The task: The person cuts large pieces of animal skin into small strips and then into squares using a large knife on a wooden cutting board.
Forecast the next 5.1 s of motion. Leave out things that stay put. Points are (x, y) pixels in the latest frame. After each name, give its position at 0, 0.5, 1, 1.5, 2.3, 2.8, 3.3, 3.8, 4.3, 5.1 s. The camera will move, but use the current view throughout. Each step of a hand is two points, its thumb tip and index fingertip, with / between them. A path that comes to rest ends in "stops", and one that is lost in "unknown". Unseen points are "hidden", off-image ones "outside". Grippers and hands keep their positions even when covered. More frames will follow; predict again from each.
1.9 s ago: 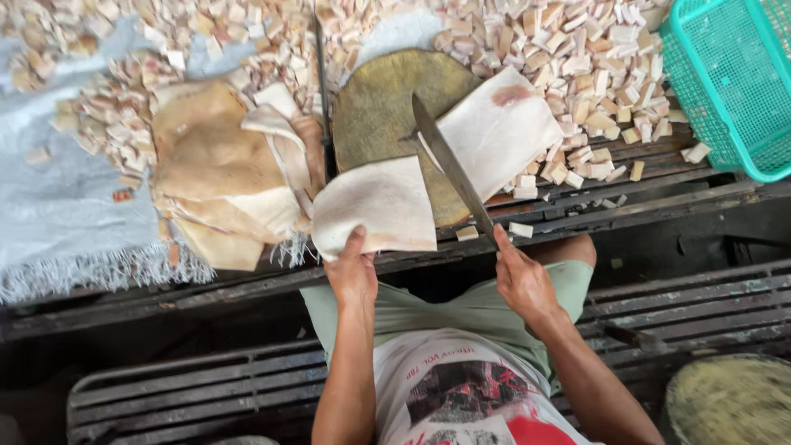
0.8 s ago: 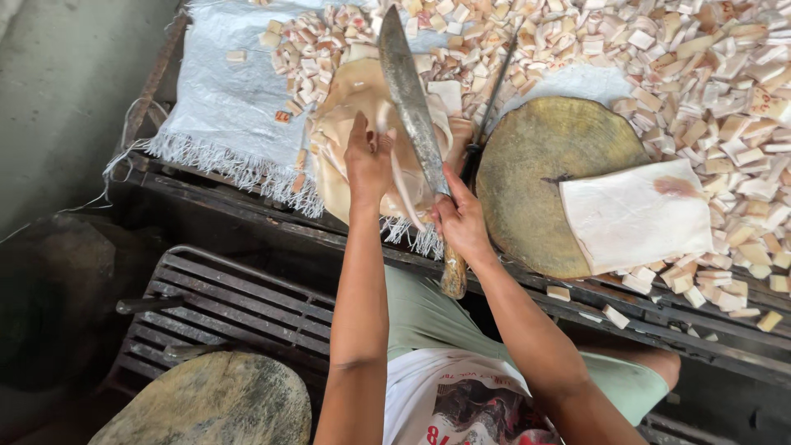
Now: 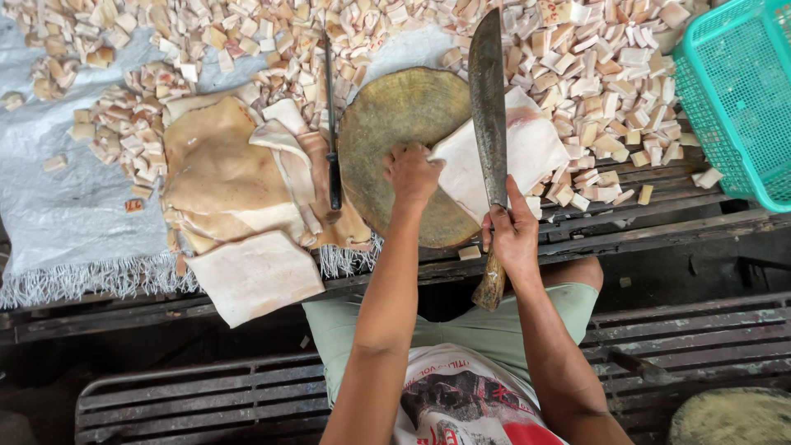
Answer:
large machete knife: (491, 148) (498, 159) (495, 181) (475, 194) (472, 189) (535, 153) (460, 194) (483, 175) (501, 176) (476, 177)
white skin sheet with red stain: (501, 155) (459, 174) (435, 180) (415, 186) (406, 207) (409, 210) (403, 221) (408, 219) (411, 224) (420, 195)
left hand: (441, 166)/(425, 155) (412, 175)/(403, 165) (407, 195)/(377, 178) (401, 220)/(356, 181) (394, 242)/(363, 201) (396, 249)/(359, 209) (396, 254)/(365, 216) (406, 250)/(373, 219) (405, 256)/(372, 225) (417, 223)/(392, 199)
right hand: (498, 210)/(510, 176) (511, 236)/(521, 200) (522, 265)/(527, 231) (516, 281)/(515, 246) (517, 288)/(520, 255) (541, 272)/(565, 248) (503, 277)/(502, 238) (517, 283)/(523, 253) (532, 284)/(543, 257) (514, 276)/(516, 242)

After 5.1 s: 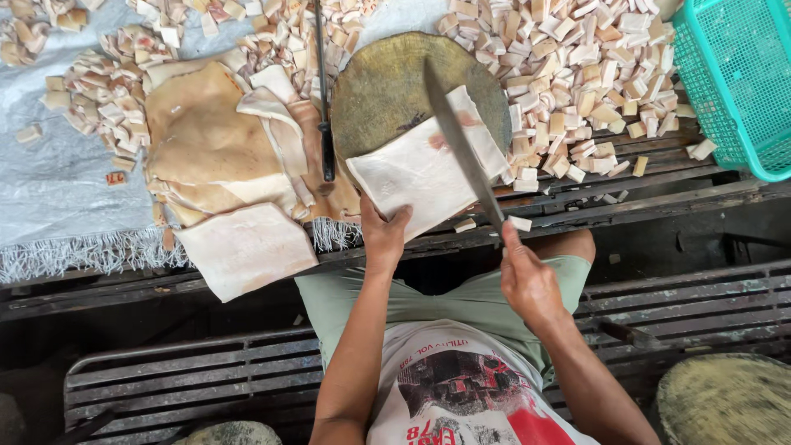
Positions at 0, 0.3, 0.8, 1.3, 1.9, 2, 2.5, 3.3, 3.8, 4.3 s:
large machete knife: (467, 158) (457, 161) (459, 180) (442, 176) (456, 179) (452, 176) (482, 160) (566, 118) (456, 159) (433, 172)
white skin sheet with red stain: (410, 178) (405, 183) (398, 186) (410, 203) (400, 211) (395, 216) (420, 182) (419, 181) (414, 190) (413, 193)
left hand: (408, 206)/(382, 183) (407, 208)/(377, 182) (406, 215)/(382, 191) (408, 226)/(384, 198) (403, 243)/(378, 210) (391, 235)/(371, 201) (384, 160)/(373, 145) (389, 193)/(376, 195) (387, 195)/(379, 195) (397, 191)/(385, 195)
right hand: (506, 257)/(508, 223) (506, 262)/(509, 227) (509, 273)/(508, 237) (487, 260)/(483, 223) (497, 266)/(495, 231) (502, 265)/(497, 229) (514, 252)/(518, 217) (553, 239)/(581, 216) (500, 247)/(500, 212) (478, 253)/(473, 217)

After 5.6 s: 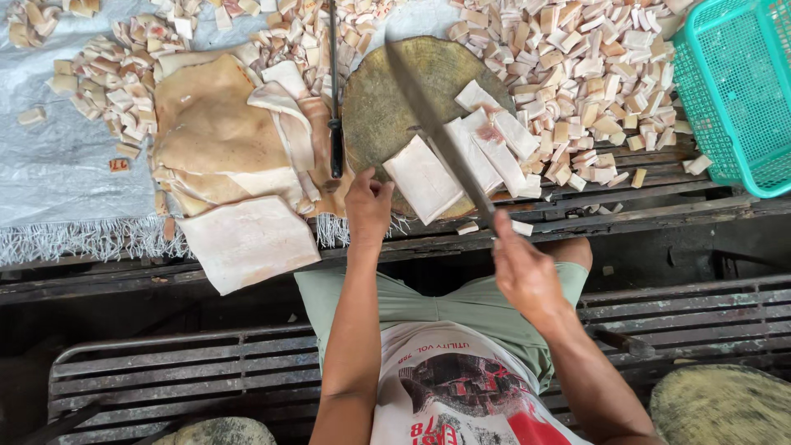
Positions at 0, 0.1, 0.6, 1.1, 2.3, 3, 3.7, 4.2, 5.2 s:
large machete knife: (445, 143) (518, 118) (449, 179) (536, 169) (557, 186) (535, 173) (499, 171) (428, 146) (480, 137)
skin strip with red stain: (498, 119) (498, 119) (498, 119) (498, 119) (498, 119) (498, 119) (437, 126) (379, 148) (377, 148)
bunch of skin strips: (480, 153) (480, 153) (480, 153) (490, 161) (500, 144) (390, 94) stops
left hand: (390, 183)/(371, 167) (385, 183)/(369, 170) (428, 194)/(399, 171) (435, 195)/(488, 146) (474, 152)/(497, 134) (435, 141)/(418, 112) (390, 163)/(379, 142) (357, 166)/(349, 153) (354, 157)/(342, 139)
right hand: (503, 250)/(508, 216) (532, 248)/(552, 218) (492, 262)/(491, 224) (537, 247)/(554, 217) (550, 244)/(572, 217) (533, 242)/(550, 211) (523, 248)/(530, 213) (517, 169)/(481, 145) (568, 180)/(542, 154)

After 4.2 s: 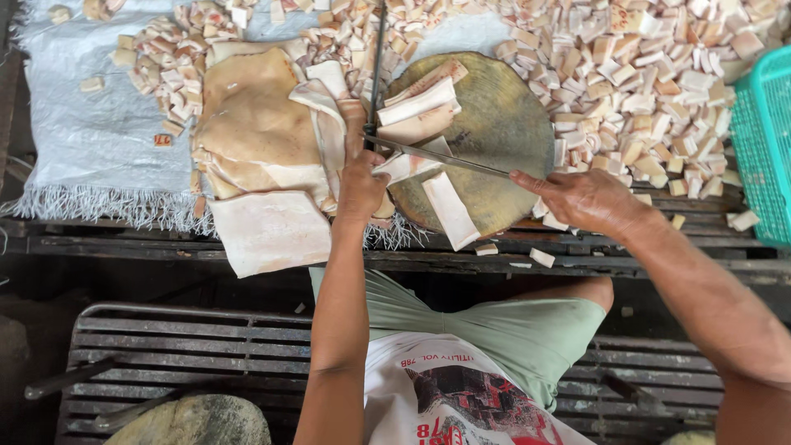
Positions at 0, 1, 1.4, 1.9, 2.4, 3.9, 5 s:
large machete knife: (460, 163) (514, 159) (530, 198) (525, 183) (515, 190) (571, 161) (522, 193)
plain white skin strip: (450, 210) (450, 210) (464, 218) (488, 204) (489, 207) (489, 208) (494, 204)
left hand: (386, 173)/(380, 160) (385, 165)/(375, 146) (444, 215)/(464, 182) (462, 222)/(460, 191) (456, 231)/(456, 204) (466, 222)/(472, 208) (452, 214)/(460, 203)
right hand: (548, 198)/(514, 169) (600, 215)/(576, 185) (543, 272)/(555, 237) (544, 284)/(555, 247) (545, 290)/(553, 253) (572, 294)/(596, 268) (545, 306)/(558, 272)

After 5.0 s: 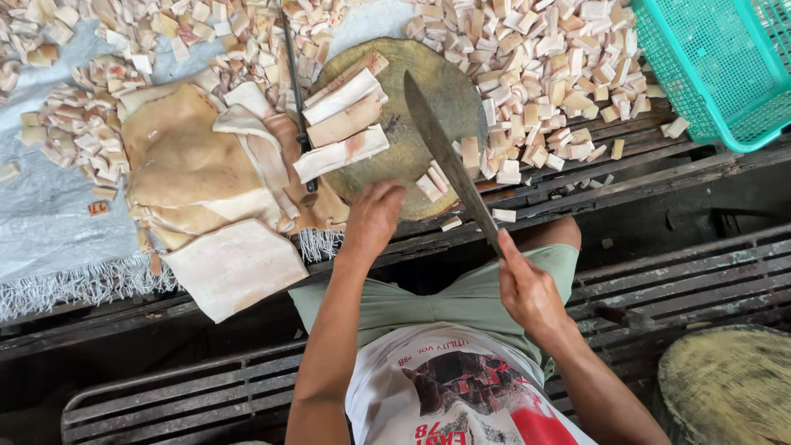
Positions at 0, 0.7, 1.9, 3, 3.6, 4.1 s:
large machete knife: (452, 166) (477, 155) (528, 118) (535, 130) (481, 134) (533, 135)
skin strip with red stain: (341, 153) (376, 154) (432, 191) (429, 189) (425, 195) (420, 195)
left hand: (397, 203)/(401, 190) (382, 184)/(367, 159) (409, 221)/(400, 195) (418, 212)/(410, 193) (418, 217)/(408, 195) (417, 218)/(405, 197)
right hand: (504, 267)/(505, 231) (516, 237)/(517, 203) (537, 241)/(557, 214) (533, 248)/(557, 222) (512, 253)/(526, 227) (529, 263)/(551, 242)

